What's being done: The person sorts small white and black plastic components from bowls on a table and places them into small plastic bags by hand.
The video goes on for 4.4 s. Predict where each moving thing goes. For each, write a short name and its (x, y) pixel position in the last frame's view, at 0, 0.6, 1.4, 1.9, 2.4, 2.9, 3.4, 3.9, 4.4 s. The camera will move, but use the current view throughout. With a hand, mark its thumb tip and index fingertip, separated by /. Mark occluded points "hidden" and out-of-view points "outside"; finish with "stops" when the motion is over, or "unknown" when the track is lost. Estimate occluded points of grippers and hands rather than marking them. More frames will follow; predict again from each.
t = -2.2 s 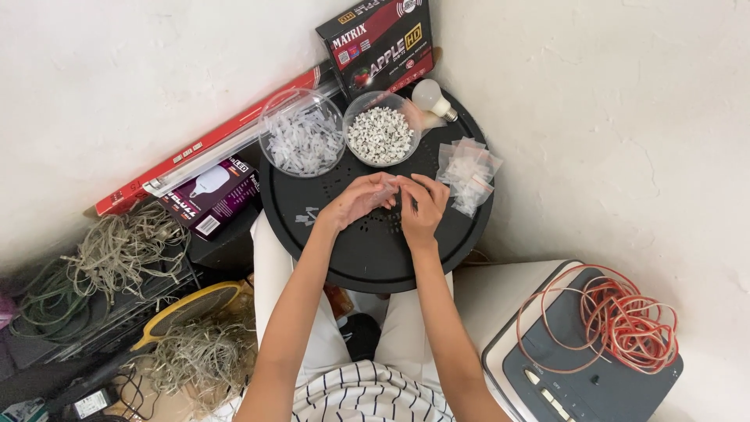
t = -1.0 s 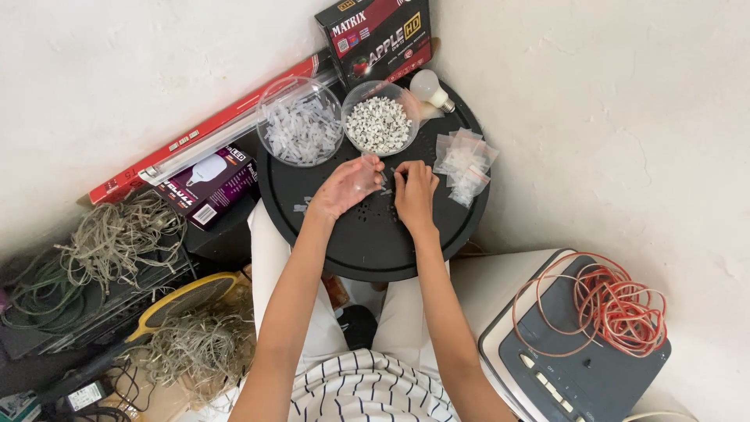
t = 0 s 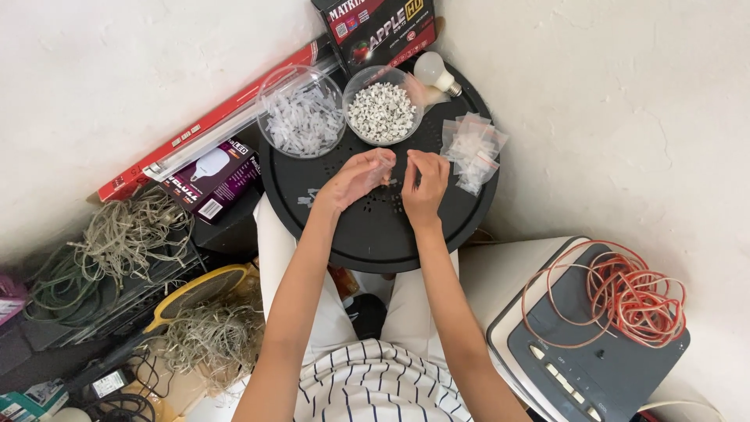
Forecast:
small clear zip bag: (368, 175) (357, 162) (370, 179) (350, 161) (349, 159) (365, 170) (373, 176) stops
small translucent plastic piece: hidden hidden hidden hidden (381, 171) (404, 163) (398, 159) (409, 168) hidden
left hand: (378, 160)/(393, 156) (351, 145)/(370, 141) (382, 166)/(396, 164) (336, 146)/(363, 135) (334, 143)/(356, 134) (370, 153)/(386, 158) (383, 164)/(391, 169) stops
right hand: (411, 155)/(407, 156) (389, 165)/(382, 163) (400, 158)/(396, 155) (400, 154)/(394, 156) (388, 168)/(382, 167) (415, 156)/(404, 165) (409, 156)/(404, 158) (424, 159)/(414, 166) (427, 156)/(419, 175)

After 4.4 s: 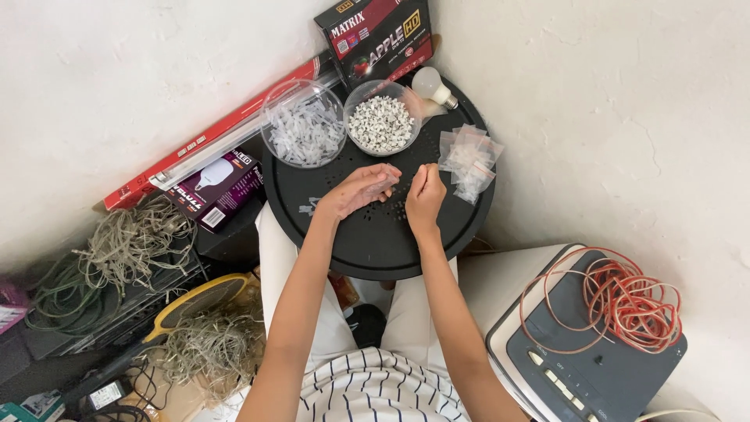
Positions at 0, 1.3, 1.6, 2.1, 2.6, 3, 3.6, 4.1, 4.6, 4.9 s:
small clear zip bag: (375, 185) (376, 187) (377, 186) (376, 187) (376, 186) (377, 187) (376, 187) (375, 187) (347, 168) (351, 166)
small translucent plastic piece: hidden (414, 171) (412, 163) (413, 163) (412, 164) (414, 165) (406, 165) (397, 169) hidden hidden
left hand: (385, 174)/(396, 175) (385, 174)/(398, 175) (384, 173)/(398, 174) (385, 173)/(397, 174) (385, 173)/(397, 175) (386, 174)/(397, 176) (384, 174)/(397, 176) (385, 174)/(395, 175) (335, 150)/(354, 143) (343, 151)/(359, 146)
right hand: (428, 166)/(419, 184) (422, 163)/(420, 160) (413, 164)/(419, 158) (418, 164)/(416, 160) (417, 166)/(415, 162) (420, 166)/(416, 166) (422, 167)/(418, 162) (412, 170)/(416, 161) (383, 176)/(383, 180) (374, 192)/(380, 191)

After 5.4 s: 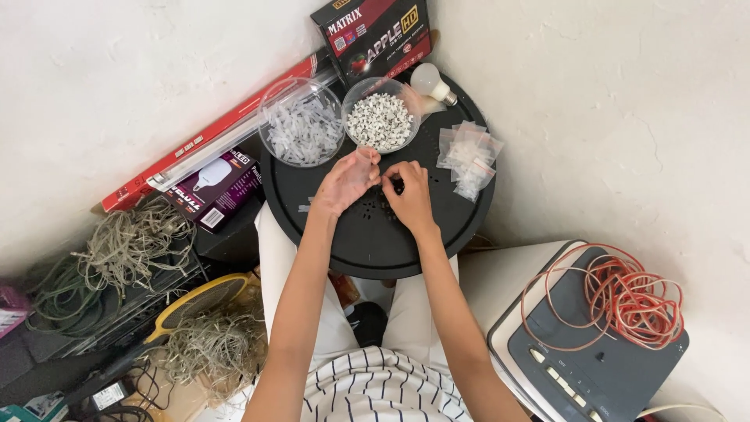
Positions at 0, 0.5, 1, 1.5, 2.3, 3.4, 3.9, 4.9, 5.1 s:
small clear zip bag: (357, 172) (368, 177) (374, 187) (353, 173) (351, 170) (355, 171) (370, 182) (347, 172) (350, 172)
left hand: (352, 153)/(371, 151) (369, 161)/(384, 163) (386, 172)/(397, 175) (343, 152)/(366, 149) (337, 151)/(360, 147) (343, 151)/(364, 148) (373, 167)/(389, 170) (335, 154)/(356, 151) (339, 154)/(358, 152)
right hand: (385, 177)/(386, 182) (401, 165)/(398, 154) (408, 167)/(407, 165) (414, 166)/(404, 163) (386, 180)/(385, 180) (387, 183)/(389, 182) (412, 165)/(406, 159) (378, 181)/(375, 182) (380, 183)/(379, 185)

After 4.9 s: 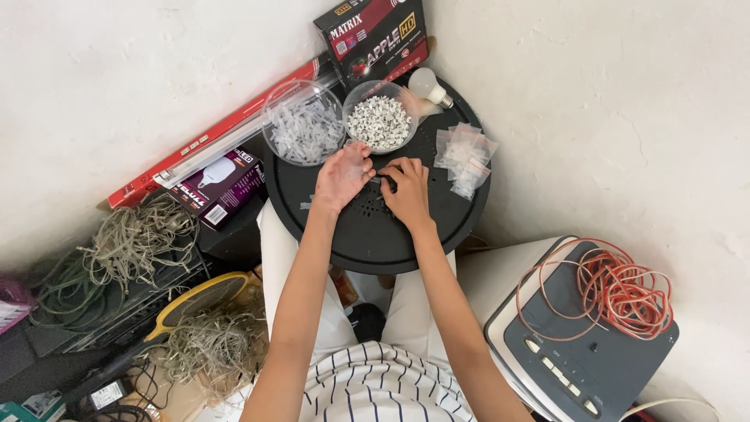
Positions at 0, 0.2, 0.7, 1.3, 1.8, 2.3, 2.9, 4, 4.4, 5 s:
small clear zip bag: (352, 164) (354, 164) (358, 167) (374, 178) (374, 178) (375, 177) (374, 175) (352, 161) (362, 170) (374, 180)
small translucent plastic piece: (380, 176) (379, 178) (388, 165) (402, 157) (412, 158) (413, 163) (399, 160) hidden hidden hidden
left hand: (340, 147)/(360, 144) (343, 146)/(362, 145) (348, 148)/(368, 147) (377, 165)/(391, 169) (377, 164)/(390, 167) (377, 162)/(389, 165) (377, 161)/(391, 164) (341, 147)/(360, 142) (356, 154)/(377, 151) (381, 165)/(396, 168)
right hand: (381, 173)/(379, 174) (383, 176)/(382, 178) (392, 166)/(390, 169) (408, 159)/(406, 161) (420, 160)/(411, 167) (422, 160)/(413, 172) (407, 158)/(399, 159) (378, 181)/(377, 176) (394, 162)/(392, 168) (406, 165)/(399, 163)

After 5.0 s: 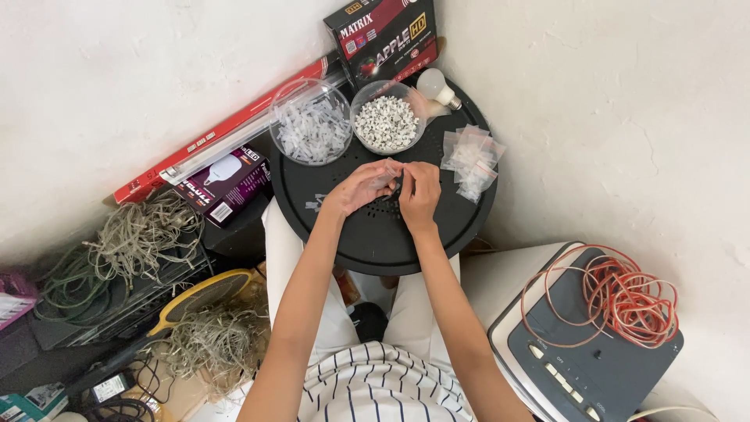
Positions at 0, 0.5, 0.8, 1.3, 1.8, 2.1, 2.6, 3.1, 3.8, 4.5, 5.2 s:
small clear zip bag: (376, 181) (379, 177) (372, 172) (372, 173) (376, 179) (377, 179) (379, 171) (379, 170) (382, 173) (372, 162) (399, 182)
small translucent plastic piece: (386, 197) (386, 197) (386, 197) (386, 197) (386, 197) (386, 197) (386, 197) (389, 189) (399, 156) hidden hidden
left hand: (383, 165)/(398, 169) (382, 165)/(396, 166) (372, 158)/(389, 157) (373, 159)/(388, 158) (384, 164)/(392, 167) (386, 166)/(386, 171) (382, 157)/(390, 157) (381, 157)/(391, 157) (386, 164)/(399, 158) (356, 146)/(379, 141) (391, 167)/(400, 168)
right hand: (409, 165)/(401, 164) (405, 164)/(405, 155) (417, 171)/(399, 170) (392, 186)/(390, 186) (403, 161)/(409, 150) (400, 161)/(397, 148) (403, 188)/(398, 178) (391, 190)/(392, 191) (406, 159)/(406, 148) (411, 170)/(407, 165) (405, 171)/(404, 172)

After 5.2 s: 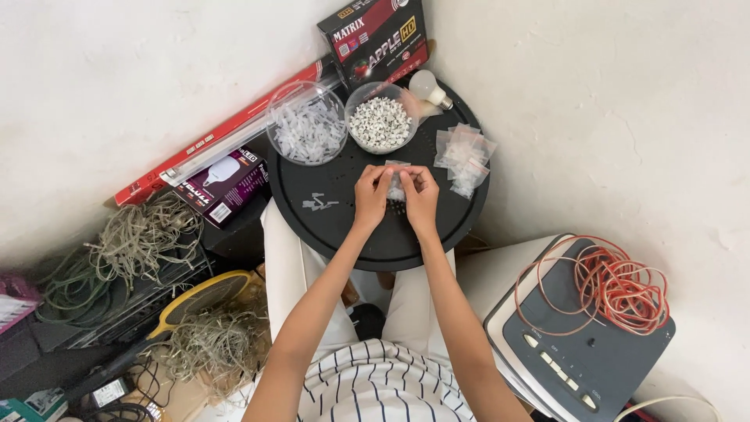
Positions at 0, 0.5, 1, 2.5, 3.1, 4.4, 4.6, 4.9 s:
small clear zip bag: (396, 182) (396, 186) (393, 186) (443, 169) (474, 179) (468, 186) stops
left hand: (388, 167)/(397, 168) (389, 172)/(394, 170) (384, 171)/(388, 168) (429, 170)/(431, 169) (462, 172)/(468, 156) (333, 191)/(338, 185) (362, 190)/(366, 185) (386, 179)/(385, 177)
right hand: (402, 171)/(401, 172) (403, 172)/(401, 170) (404, 171)/(399, 171) (461, 169)/(469, 165) (475, 180)/(485, 177) (345, 201)/(348, 198) (372, 187)/(373, 186) (395, 176)/(394, 174)

